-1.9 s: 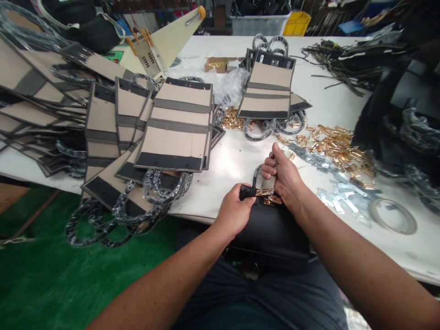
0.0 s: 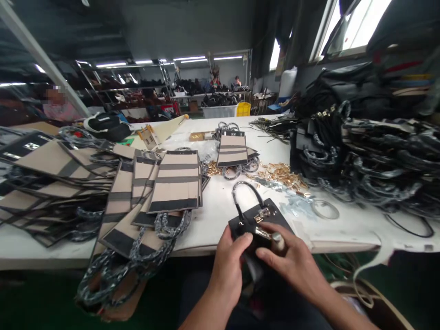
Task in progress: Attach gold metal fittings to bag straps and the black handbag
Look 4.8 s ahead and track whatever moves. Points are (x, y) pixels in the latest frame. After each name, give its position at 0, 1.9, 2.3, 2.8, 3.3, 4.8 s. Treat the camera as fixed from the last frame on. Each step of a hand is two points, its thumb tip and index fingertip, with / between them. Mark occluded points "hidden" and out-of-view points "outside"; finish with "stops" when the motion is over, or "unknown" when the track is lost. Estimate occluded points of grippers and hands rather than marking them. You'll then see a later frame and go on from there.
black handbag panel with beige lining and wrapped handles: (263, 229) (312, 284) (297, 255) (302, 258) (306, 264) (314, 261)
hand tool with beige handle: (274, 240) (297, 222) (263, 208) (271, 209) (289, 225) (267, 237)
left hand: (251, 231)/(249, 217) (275, 284)/(277, 276) (258, 251)/(260, 253) (260, 247)/(261, 251) (259, 251)/(258, 253) (260, 246)/(260, 253)
right hand: (256, 244)/(259, 226) (290, 238)/(280, 234) (260, 219)/(260, 218) (273, 212)/(272, 205) (287, 224)/(289, 217) (280, 218)/(288, 235)

